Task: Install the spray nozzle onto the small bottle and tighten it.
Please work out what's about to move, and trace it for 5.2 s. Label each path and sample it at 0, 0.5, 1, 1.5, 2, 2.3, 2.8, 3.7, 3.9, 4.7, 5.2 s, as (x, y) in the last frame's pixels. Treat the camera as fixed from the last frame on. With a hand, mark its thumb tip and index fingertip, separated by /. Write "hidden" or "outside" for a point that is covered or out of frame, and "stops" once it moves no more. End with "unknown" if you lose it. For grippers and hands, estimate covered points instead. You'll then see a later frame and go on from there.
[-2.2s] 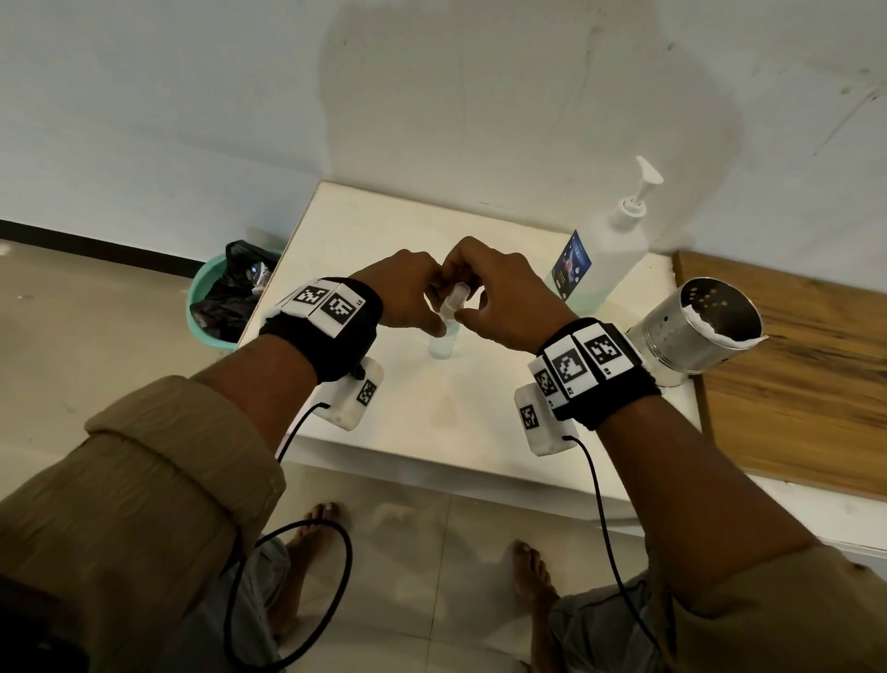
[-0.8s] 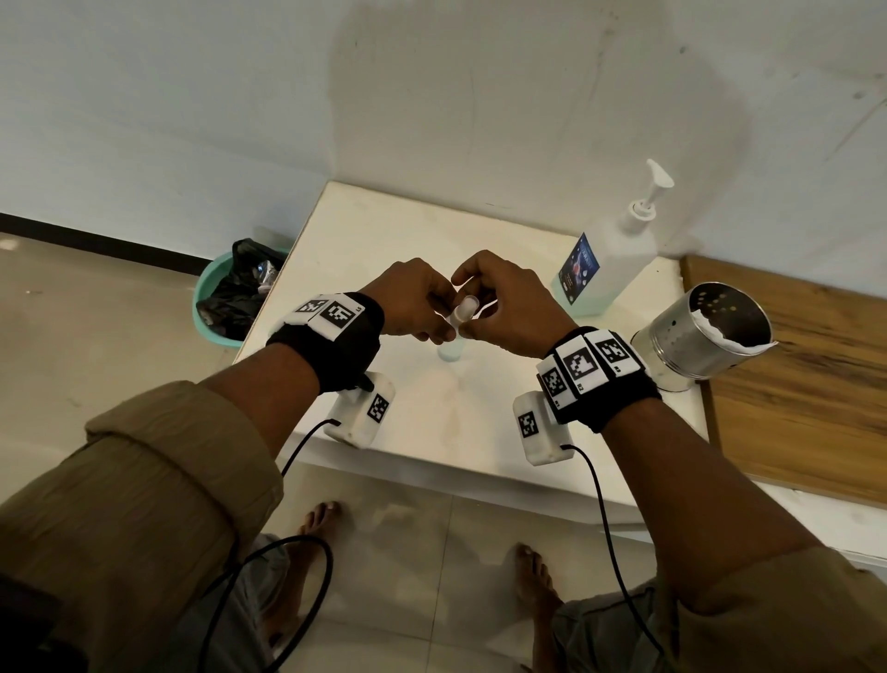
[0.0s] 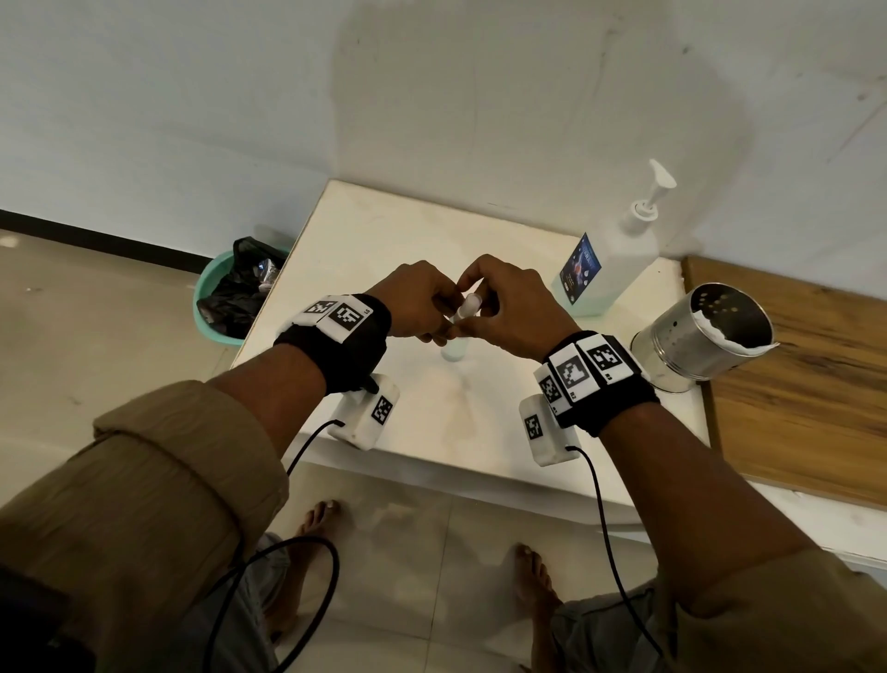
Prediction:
small clear bottle: (455, 344) (456, 345) (462, 345) (461, 350) (462, 349) (462, 352) stops
left hand: (448, 333)/(461, 317) (450, 335)/(458, 322) (453, 341)/(466, 320) (472, 351)/(465, 327) stops
right hand: (453, 329)/(465, 294) (468, 333)/(462, 313) (468, 332)/(468, 314) (458, 323)/(483, 314) (475, 329)/(469, 299) (472, 332)/(472, 314) (463, 331)/(481, 320) (467, 332)/(490, 323) (466, 336)/(480, 316) (464, 340)/(489, 326) (467, 341)/(481, 311)

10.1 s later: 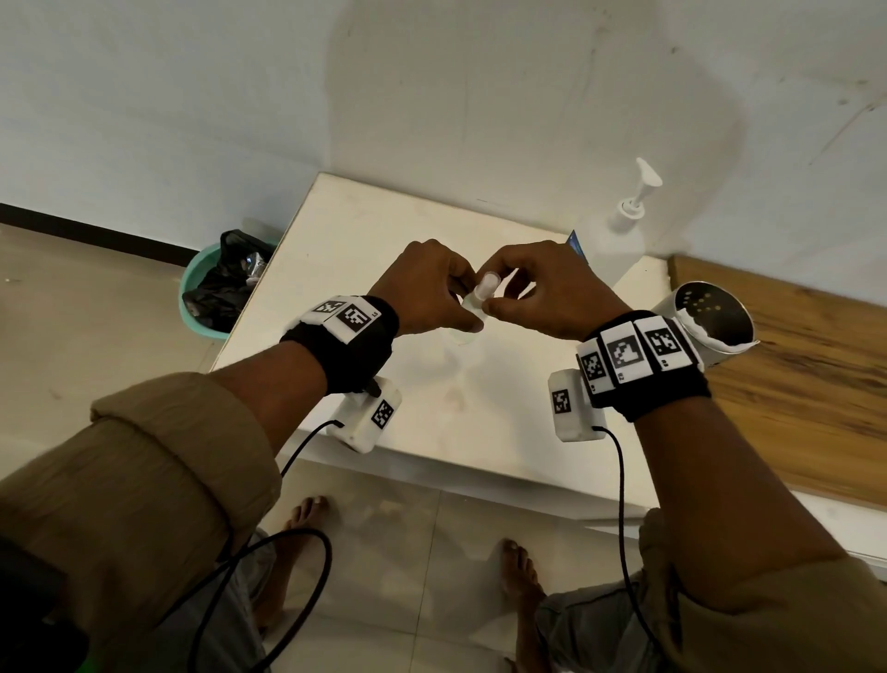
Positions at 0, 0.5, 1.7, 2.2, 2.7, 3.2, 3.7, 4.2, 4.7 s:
small clear bottle: (471, 311) (476, 308) (470, 310) (469, 311) (468, 279) (473, 285) (471, 281) (477, 293) (483, 279)
white spray nozzle: (484, 290) (487, 287) (482, 277) (476, 277) (469, 254) (472, 248) stops
small clear cap: (491, 280) (492, 277) (488, 264) (480, 268) (471, 243) (470, 240) (467, 229) (464, 229) (464, 223)
left hand: (482, 328)/(478, 300) (484, 325)/(480, 298) (484, 309)/(470, 293) (481, 303)/(461, 299) (476, 293)/(461, 276) (489, 254)/(475, 246) (477, 238)/(471, 237) (464, 231)/(466, 237) (476, 220)/(460, 232)
right hand: (483, 300)/(484, 287) (484, 300)/(486, 285) (471, 287)/(487, 280) (464, 285)/(481, 280) (461, 309)/(473, 262) (459, 301)/(482, 265) (455, 295)/(480, 260) (464, 298)/(479, 264) (468, 291)/(486, 253)

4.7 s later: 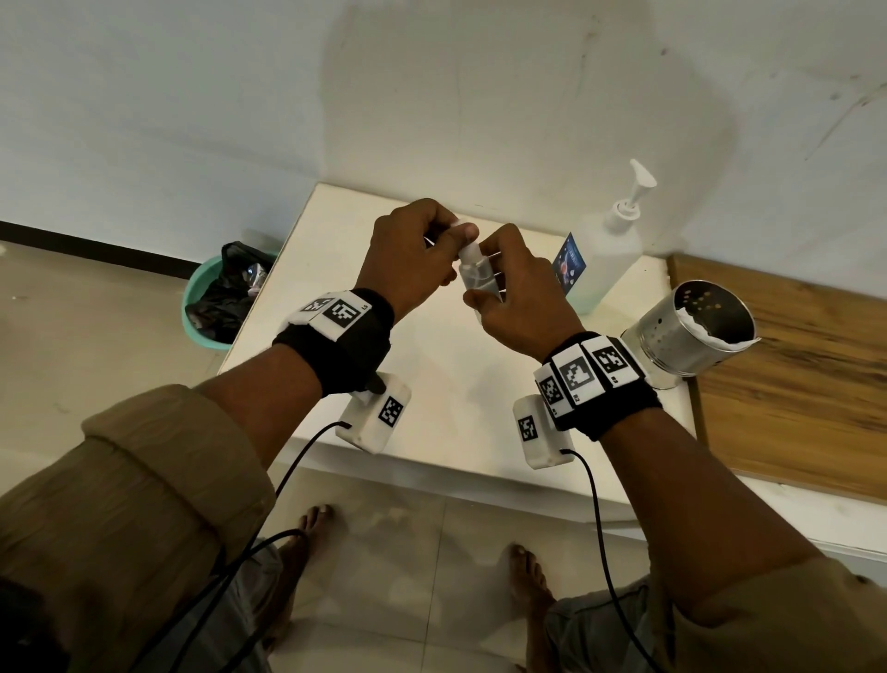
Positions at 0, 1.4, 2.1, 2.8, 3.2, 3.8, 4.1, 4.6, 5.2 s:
small clear bottle: (481, 284) (461, 304) (465, 290) (472, 284) (489, 278) (505, 278) (507, 282) (515, 284) (507, 295)
white spray nozzle: (470, 253) (457, 260) (465, 235) (465, 230) (475, 221) (493, 213) (496, 210) (511, 217) (491, 228)
small clear cap: (460, 229) (428, 190) (435, 211) (444, 204) (452, 197) (458, 196) (463, 197) (460, 201) (419, 199)
left hand: (472, 226)/(457, 238) (425, 199)/(439, 203) (444, 214)/(439, 218) (454, 211)/(449, 215) (462, 207)/(463, 205) (467, 207)/(474, 205) (471, 207)/(479, 204) (460, 204)/(468, 217) (477, 218)/(439, 218)
right hand: (466, 296)/(483, 259) (447, 315)/(462, 278) (450, 290)/(473, 211) (465, 265)/(474, 203) (495, 250)/(481, 202) (506, 227)/(500, 198) (499, 224)/(498, 185) (513, 237)/(490, 189) (484, 237)/(466, 195)

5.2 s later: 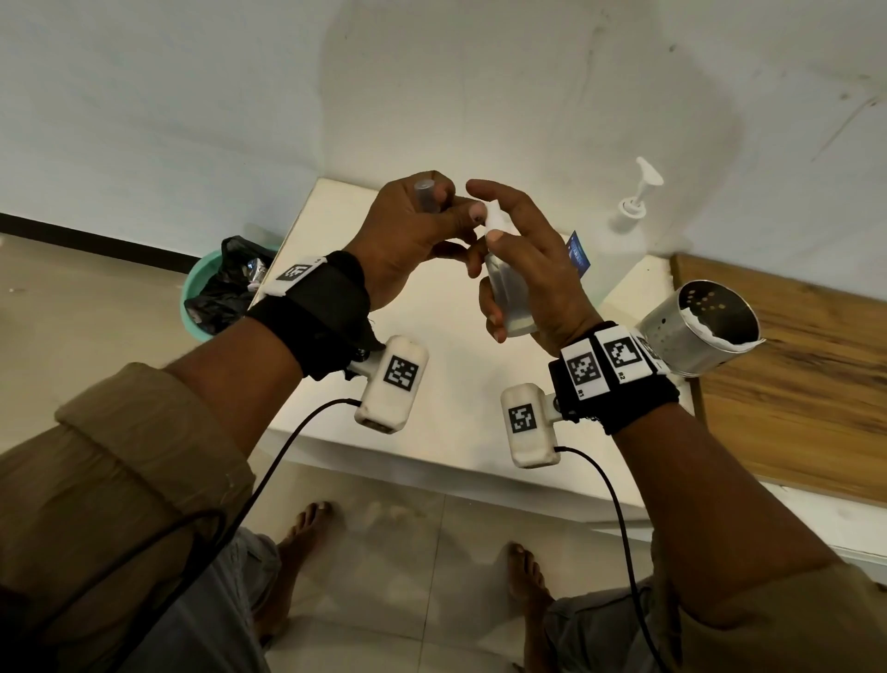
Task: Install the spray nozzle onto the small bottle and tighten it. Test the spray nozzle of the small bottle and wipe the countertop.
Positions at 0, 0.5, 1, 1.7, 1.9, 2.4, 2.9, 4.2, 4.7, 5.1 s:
small clear bottle: (511, 293) (509, 283) (508, 310) (516, 298) (517, 298) (514, 305) stops
white spray nozzle: (496, 225) (488, 246) (487, 252) (504, 233) (504, 233) (500, 240) (495, 249) (491, 244) stops
small clear cap: (425, 193) (436, 223) (420, 322) (444, 321) (450, 321) (444, 354) stops
left hand: (482, 214)/(444, 213) (454, 235)/(438, 234) (418, 330)/(413, 323) (452, 332)/(451, 323) (461, 328)/(459, 317) (446, 369)/(449, 349) (460, 241)/(464, 226) (469, 227)/(478, 225) (473, 218)/(495, 240) (473, 221)/(482, 241)
right hand: (489, 234)/(471, 190) (478, 266)/(481, 224) (491, 258)/(477, 240) (505, 248)/(494, 218) (505, 248)/(494, 218) (503, 254)/(491, 220) (498, 258)/(492, 223) (497, 247)/(476, 220) (491, 253)/(483, 212) (496, 256)/(483, 213)

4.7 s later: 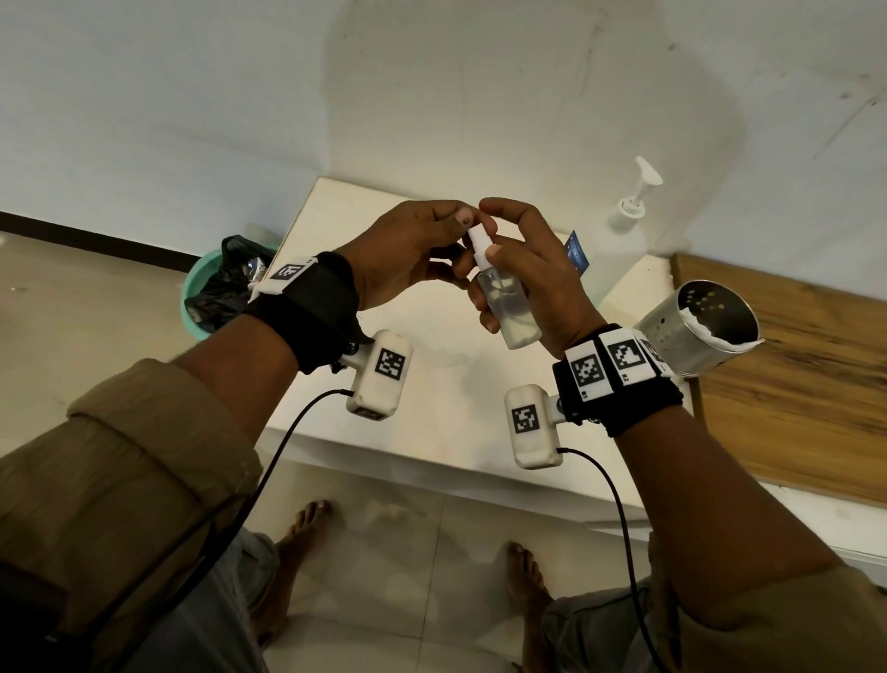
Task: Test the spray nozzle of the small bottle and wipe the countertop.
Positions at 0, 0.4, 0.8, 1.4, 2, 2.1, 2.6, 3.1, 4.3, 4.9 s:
small clear bottle: (509, 307) (514, 308) (509, 300) (498, 272) (500, 279) (494, 287) (478, 304) (464, 307) stops
white spray nozzle: (481, 246) (484, 247) (486, 237) (491, 235) (487, 246) (480, 258) (467, 275) (455, 280) stops
left hand: (471, 217)/(493, 239) (471, 220)/(480, 241) (476, 225)/(488, 234) (476, 216)/(478, 219) (434, 236)/(450, 245) (416, 244)/(428, 251) (366, 271)/(370, 255) (372, 254)/(375, 234) (387, 244)/(386, 224) (390, 252)/(384, 229)
right hand: (489, 252)/(481, 211) (494, 256)/(481, 213) (492, 243)/(485, 208) (478, 267)/(485, 201) (481, 267)/(479, 222) (474, 278)/(471, 236) (464, 296)/(460, 257) (452, 302)/(449, 265) stops

